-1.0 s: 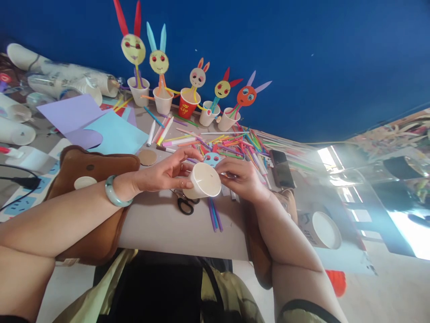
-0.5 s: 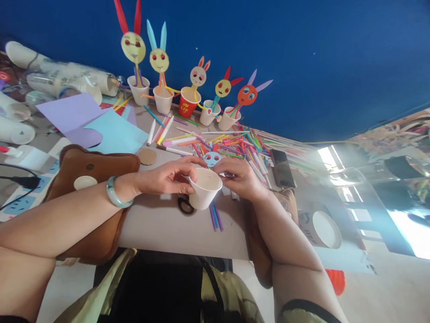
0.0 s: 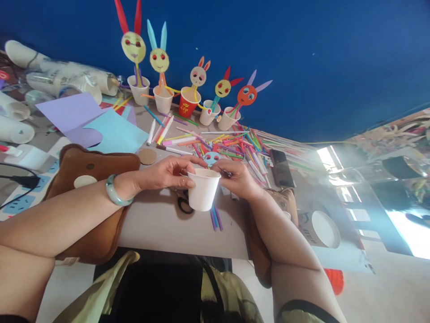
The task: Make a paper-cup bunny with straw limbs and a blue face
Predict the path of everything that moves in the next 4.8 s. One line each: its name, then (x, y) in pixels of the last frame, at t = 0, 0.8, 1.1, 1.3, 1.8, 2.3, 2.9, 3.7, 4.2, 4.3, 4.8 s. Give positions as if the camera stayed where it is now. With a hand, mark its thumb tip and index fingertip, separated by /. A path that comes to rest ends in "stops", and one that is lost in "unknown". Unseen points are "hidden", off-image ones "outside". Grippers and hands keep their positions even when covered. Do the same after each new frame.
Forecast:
white paper cup: (203, 189) (203, 193) (203, 195) (203, 196) (202, 194) (205, 182) (204, 182) (198, 175) stops
small black thread snips: (226, 173) (224, 178) (223, 180) (224, 180) (223, 180) (225, 187) (215, 194) (223, 187) (219, 188) (217, 188) (217, 184)
white bendy straw: hidden hidden hidden hidden hidden (252, 164) (276, 176) (268, 190) (264, 197) (263, 197) hidden
left hand: (197, 184)/(191, 183) (197, 189)/(191, 189) (197, 191)/(191, 190) (197, 189)/(191, 191) (197, 186)/(196, 188) (194, 188)/(202, 168) (190, 190)/(207, 164) (189, 191)/(207, 160) (191, 188)/(208, 158) (192, 190)/(208, 157) (195, 189)/(206, 159)
right hand: (212, 176)/(212, 177) (212, 177)/(203, 174) (212, 180)/(204, 184) (211, 183)/(205, 185) (211, 183)/(206, 183) (228, 177)/(210, 174) (231, 179)/(217, 176) (223, 181)/(213, 182) (216, 183)/(210, 182) (215, 182)/(209, 183) (215, 180)/(206, 181)

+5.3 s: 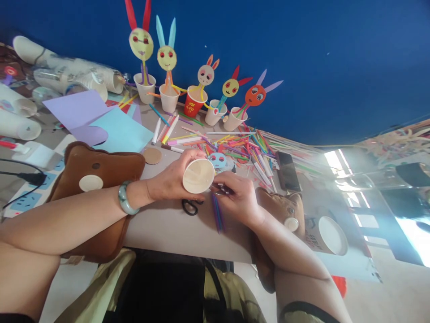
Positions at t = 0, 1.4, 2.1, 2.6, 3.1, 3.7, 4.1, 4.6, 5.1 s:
white paper cup: (199, 176) (200, 194) (200, 196) (201, 198) (200, 198) (202, 200) (202, 200) (205, 193) (207, 186)
small black thread snips: (222, 188) (225, 191) (223, 192) (222, 194) (223, 194) (223, 196) (222, 199) (225, 190) (230, 178)
white bendy straw: hidden (248, 163) (243, 161) (240, 161) (238, 162) (243, 161) (245, 161) (245, 163) hidden
left hand: (203, 200)/(205, 156) (197, 211)/(201, 189) (198, 214)/(202, 190) (197, 216)/(203, 190) (195, 214)/(204, 190) (199, 212)/(205, 192) (199, 211)/(208, 189) (199, 212)/(211, 177) (202, 203)/(201, 183)
right hand: (214, 186)/(209, 186) (224, 182)/(216, 185) (222, 181)/(214, 187) (221, 183)/(212, 189) (219, 185)/(211, 190) (222, 184)/(211, 190) (225, 185)/(213, 191) (223, 181)/(215, 187) (217, 178)/(216, 180)

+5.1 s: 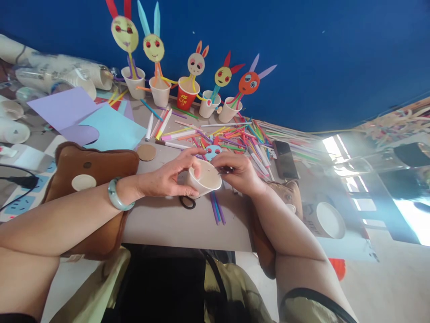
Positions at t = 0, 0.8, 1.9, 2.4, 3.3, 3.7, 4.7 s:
white paper cup: (202, 179) (200, 191) (203, 188) (200, 174) (190, 156) (191, 155) (189, 152)
small black thread snips: (225, 170) (221, 176) (223, 172) (226, 162) (204, 169) stops
left hand: (198, 196)/(195, 176) (197, 198)/(201, 192) (196, 179)/(190, 180) (192, 167)/(188, 168) (192, 154)/(185, 156) (192, 157)/(186, 161) (191, 158)/(185, 161)
right hand: (212, 170)/(211, 172) (209, 178)/(205, 180) (208, 177)/(207, 177) (215, 165)/(212, 164) (204, 172)/(201, 169) (203, 170)/(202, 174) (202, 170)/(203, 168)

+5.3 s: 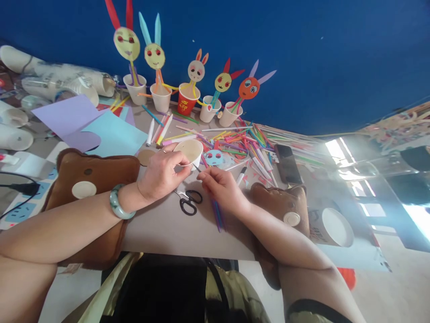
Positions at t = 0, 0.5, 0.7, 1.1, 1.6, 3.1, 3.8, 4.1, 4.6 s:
white paper cup: (190, 157) (192, 155) (192, 148) (206, 159) (196, 172) hidden (197, 165) (201, 161) (197, 163)
small black thread snips: (200, 170) (201, 169) (205, 166) (212, 180) hidden (207, 171) (213, 174) (214, 172) (217, 172)
left hand: (188, 162)/(184, 168) (189, 163)/(188, 169) (191, 164)/(189, 145) (201, 186)/(201, 141) (196, 185)/(192, 152) unknown
right hand: (199, 171)/(202, 182) (202, 167)/(198, 179) (209, 165)/(203, 175) (220, 177)/(211, 184) (218, 179)/(210, 188) (212, 172)/(204, 181) (199, 183)/(206, 157) (204, 179)/(208, 154) (207, 176)/(209, 165)

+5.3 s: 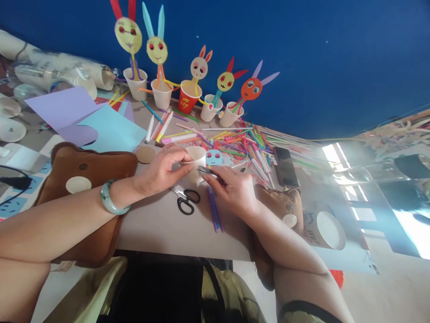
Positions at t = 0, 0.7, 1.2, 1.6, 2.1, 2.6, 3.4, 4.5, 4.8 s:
white paper cup: (196, 165) (196, 167) (196, 171) (196, 170) (196, 170) (198, 173) (200, 176) (201, 160) (198, 158)
right hand: (205, 176)/(206, 171) (203, 181)/(213, 181) (206, 181)/(211, 183) (207, 180)/(211, 182) (207, 181)/(214, 180) (208, 182)/(214, 185) (209, 179)/(214, 182) (210, 175)/(212, 171) (209, 176)/(212, 172)

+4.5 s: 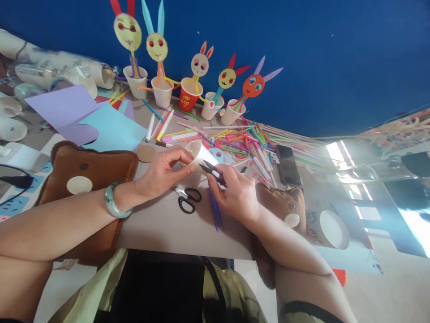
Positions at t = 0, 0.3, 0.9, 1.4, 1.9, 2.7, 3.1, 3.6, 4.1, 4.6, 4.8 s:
white paper cup: (202, 159) (199, 156) (201, 153) (200, 152) (201, 153) (199, 173) (196, 176) stops
left hand: (200, 166)/(191, 169) (198, 166)/(188, 171) (197, 171)/(188, 173) (197, 177)/(194, 174) (197, 177)/(195, 176) (200, 160)/(196, 165) stops

